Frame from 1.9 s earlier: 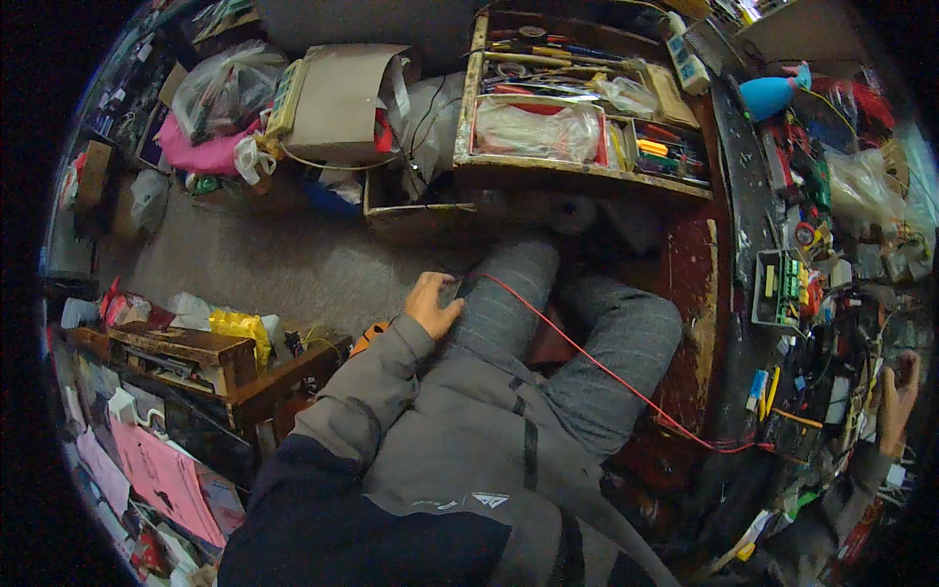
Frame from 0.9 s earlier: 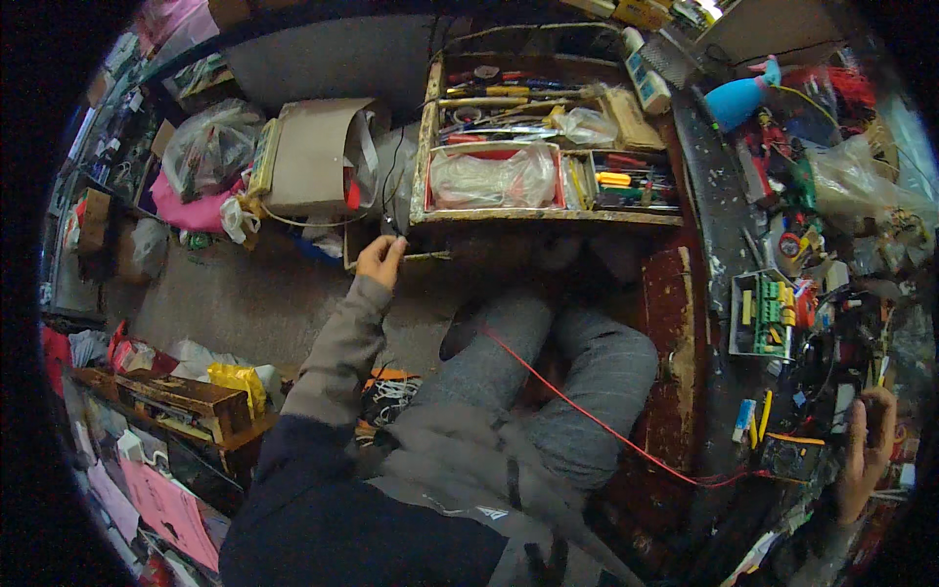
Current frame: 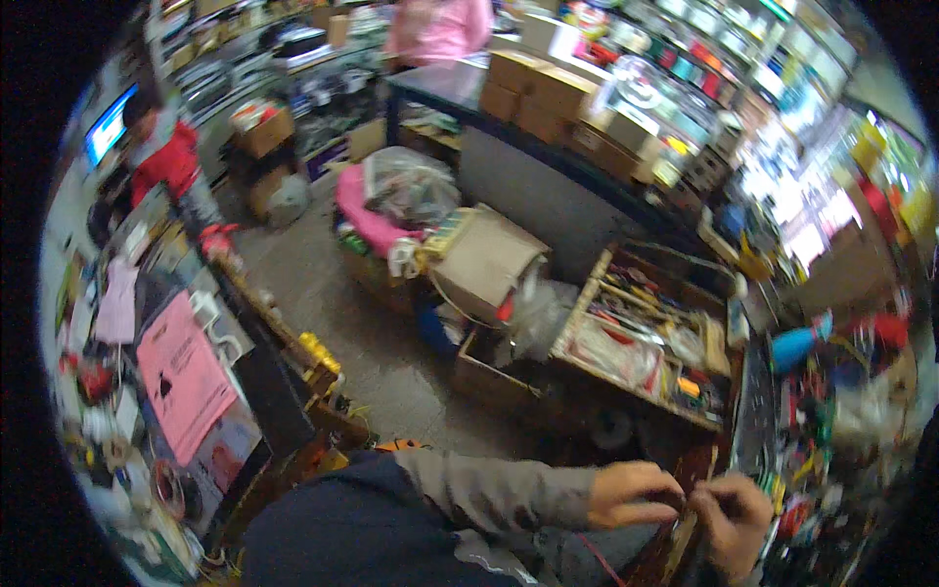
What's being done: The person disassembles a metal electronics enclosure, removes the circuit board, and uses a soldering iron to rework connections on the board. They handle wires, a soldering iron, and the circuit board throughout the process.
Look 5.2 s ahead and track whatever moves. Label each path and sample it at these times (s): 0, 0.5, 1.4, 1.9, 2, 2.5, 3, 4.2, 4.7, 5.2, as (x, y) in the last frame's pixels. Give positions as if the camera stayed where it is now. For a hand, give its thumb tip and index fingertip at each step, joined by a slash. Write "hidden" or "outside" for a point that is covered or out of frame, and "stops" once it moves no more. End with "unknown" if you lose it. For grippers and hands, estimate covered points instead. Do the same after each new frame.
short black wire: hidden hidden (750, 448) (746, 475) (746, 475) (745, 478) (746, 478) (745, 465) stops
left hand: (663, 518)/(676, 502) (695, 517)/(700, 515) (751, 458)/(745, 463) (745, 468)/(740, 469) (744, 467)/(741, 468) (744, 473)/(739, 473) (746, 472)/(740, 473) (757, 476)/(750, 474) stops
right hand: (700, 493)/(704, 492) (715, 524)/(723, 509) (819, 493)/(808, 499) (815, 477)/(816, 481) (807, 477)/(815, 477) (789, 477)/(805, 472) (787, 477)/(802, 465) (796, 486)/(804, 471) stops

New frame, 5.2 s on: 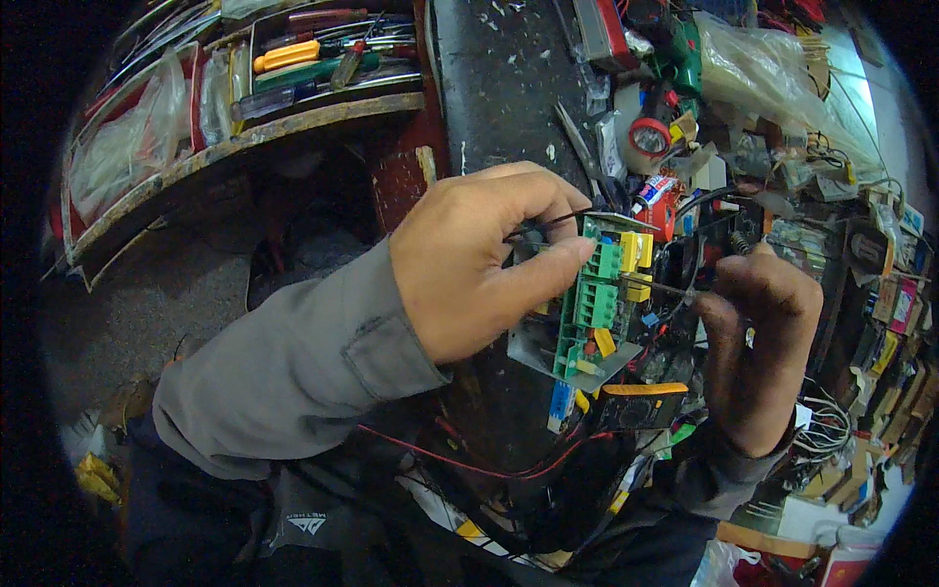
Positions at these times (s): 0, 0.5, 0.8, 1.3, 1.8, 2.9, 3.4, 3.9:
green circuit board in metal enclosure: (587, 302) (585, 299) (581, 297) (562, 302) (556, 307) (562, 306) (554, 310) (535, 343)
short black wire: (528, 229) (512, 234) (513, 218) (510, 198) (501, 194) (509, 201) (505, 198) (495, 197)
left hand: (576, 255)/(551, 256) (563, 254)/(572, 213) (555, 247)/(556, 222) (543, 242)/(529, 240) (533, 241)/(518, 236) (539, 245)/(523, 239) (537, 241)/(521, 236) (525, 241)/(514, 232)
right hand: (690, 302)/(721, 265) (681, 304)/(727, 270) (671, 311)/(723, 269) (671, 290)/(700, 249) (676, 293)/(702, 257) (677, 292)/(704, 266) (689, 305)/(698, 263) (700, 312)/(739, 247)

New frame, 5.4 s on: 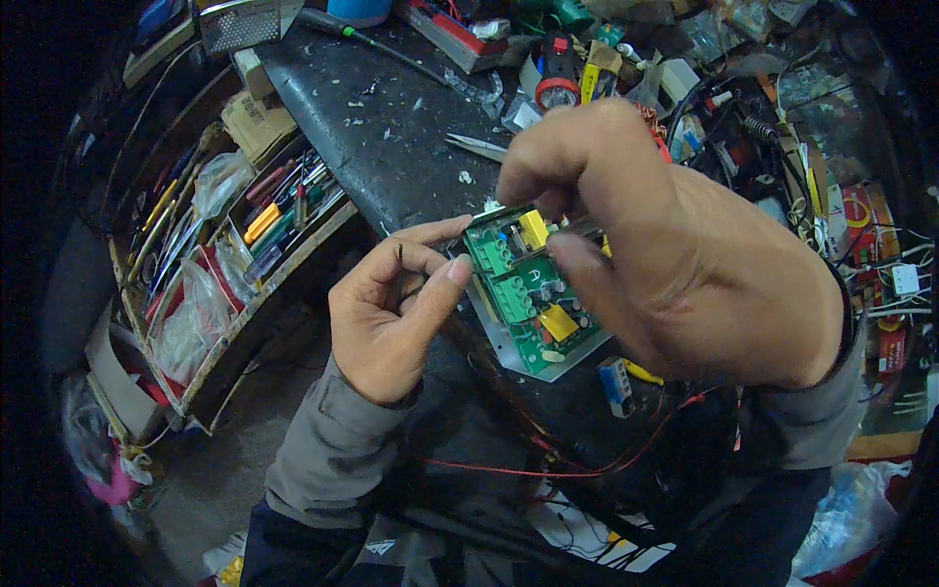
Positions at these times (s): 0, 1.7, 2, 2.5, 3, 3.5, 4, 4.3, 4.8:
green circuit board in metal enclosure: (530, 293) (544, 285) (543, 287) (534, 293) (520, 308) (531, 274) (544, 288) stops
short black wire: (402, 258) (465, 281) (465, 281) (465, 281) (465, 281) (465, 281) (465, 281) (447, 283) (420, 287)
clear-handled screwdriver: (555, 242) (574, 239) (570, 238) (558, 241) (548, 243) (539, 246) (636, 196) (613, 186) (596, 196)
left hand: (459, 270)/(451, 273) (535, 371)/(475, 207) (531, 366)/(473, 212) (529, 372)/(473, 219) (528, 381)/(464, 235) (530, 360)/(464, 208) (507, 340)/(447, 238) (419, 281)/(453, 270) (397, 282)/(410, 250)
right hand: (551, 245)/(510, 172) (590, 231)/(591, 202) (580, 241)/(577, 206) (595, 271)/(585, 227) (567, 268)/(566, 202) (552, 238)/(602, 232) (622, 212)/(637, 185) (606, 215)/(609, 171) (579, 215)/(582, 191)

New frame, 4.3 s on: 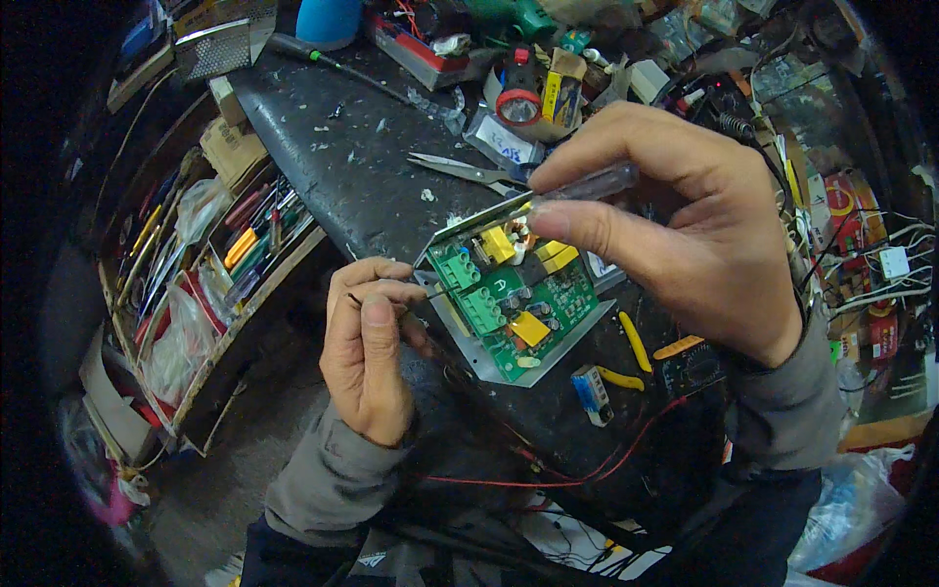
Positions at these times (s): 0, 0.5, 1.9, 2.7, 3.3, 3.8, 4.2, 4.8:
short black wire: (408, 301) (385, 306) (459, 312) (449, 298) (446, 297) (443, 299) (440, 298) hidden
clear-handled screwdriver: (555, 195) (539, 206) (513, 213) (478, 231) hidden hidden hidden hidden
left hand: (380, 300)/(414, 288) (361, 301)/(375, 270) (452, 284)/(443, 299) (443, 281)/(433, 294) stops
right hand: (549, 225)/(551, 180) (521, 228)/(527, 202) (542, 215)/(501, 204) (512, 224)/(480, 195) (507, 235)/(466, 180) (487, 220)/(446, 155) (492, 206)/(452, 148) (479, 225)/(454, 153)

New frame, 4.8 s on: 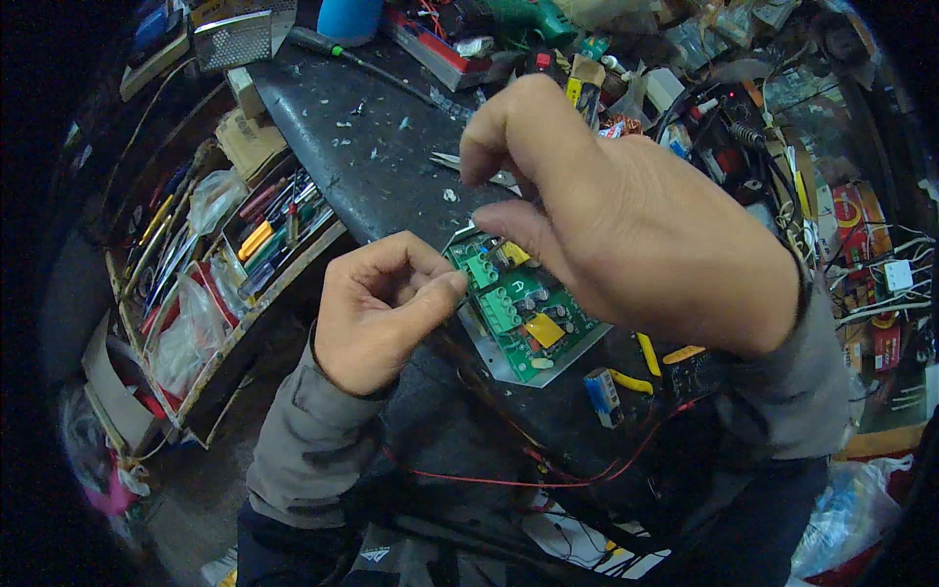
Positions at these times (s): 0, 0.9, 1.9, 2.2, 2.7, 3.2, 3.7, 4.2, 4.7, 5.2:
green circuit board in metal enclosure: (521, 301) (521, 301) (495, 334) (504, 319) (516, 329) (515, 323) (517, 318) (513, 317) (525, 308) (531, 297)
clear-handled screwdriver: hidden (542, 202) (525, 229) (519, 240) (520, 244) (521, 249) (522, 254) (518, 251) (515, 248) (517, 239)
left hand: (460, 278)/(453, 288) (494, 320)/(428, 221) (502, 398)/(434, 250) (507, 393)/(440, 243) (498, 393)/(430, 251) (502, 388)/(439, 242) (503, 387)/(436, 241) (507, 389)/(444, 240) (515, 395)/(444, 235) (517, 378)/(471, 222)
right hand: (510, 227)/(492, 156) (556, 213)/(526, 156) (495, 275)/(486, 220) (502, 256)/(494, 172) (528, 287)/(489, 232) (529, 271)/(502, 226) (544, 249)/(515, 201) (493, 251)/(480, 198) (534, 264)/(511, 207) (592, 259)/(576, 216)

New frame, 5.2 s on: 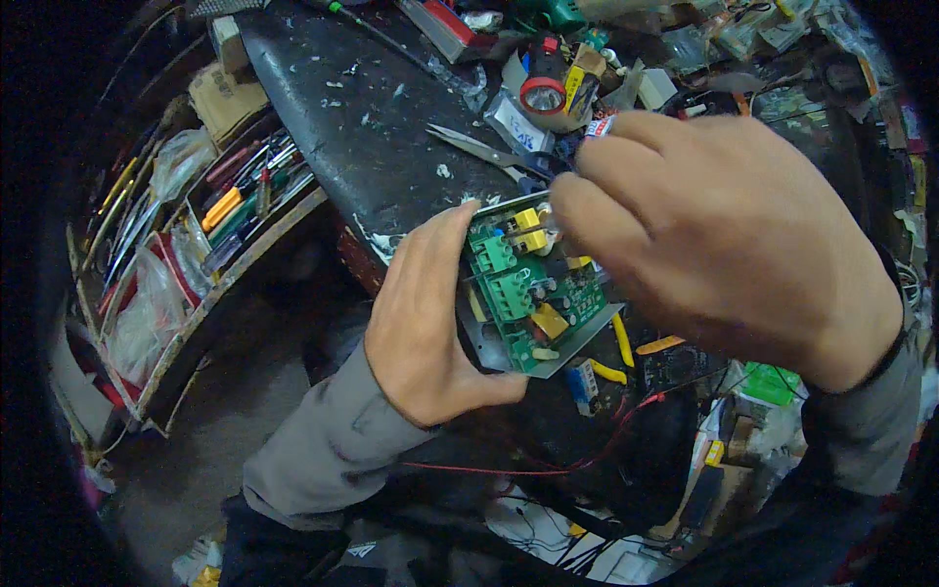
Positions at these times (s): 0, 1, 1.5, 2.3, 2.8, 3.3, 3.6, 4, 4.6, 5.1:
green circuit board in metal enclosure: (534, 286) (543, 288) (527, 285) (515, 284) (489, 299) (508, 297) (474, 287) (507, 249) (483, 229) (483, 229)
clear-handled screwdriver: (544, 227) (544, 225) (587, 263) (566, 266) hidden hidden hidden hidden hidden (637, 290)
left hand: (506, 368)/(477, 202) (509, 376)/(478, 202) (501, 380)/(460, 214) (495, 367)/(463, 216) (494, 346)/(467, 212) (508, 363)/(470, 215) (508, 370)/(454, 212) (465, 332)/(479, 164) (372, 347)/(429, 105) (249, 394)/(238, 362)
right hand: (621, 257)/(612, 212) (584, 237)/(613, 223) (635, 274)/(629, 248) (595, 283)/(598, 256) (591, 287)/(594, 250) (588, 282)/(598, 247) (583, 256)/(600, 222) (701, 280)/(706, 274) (658, 280)/(664, 286) (680, 259)/(691, 250)

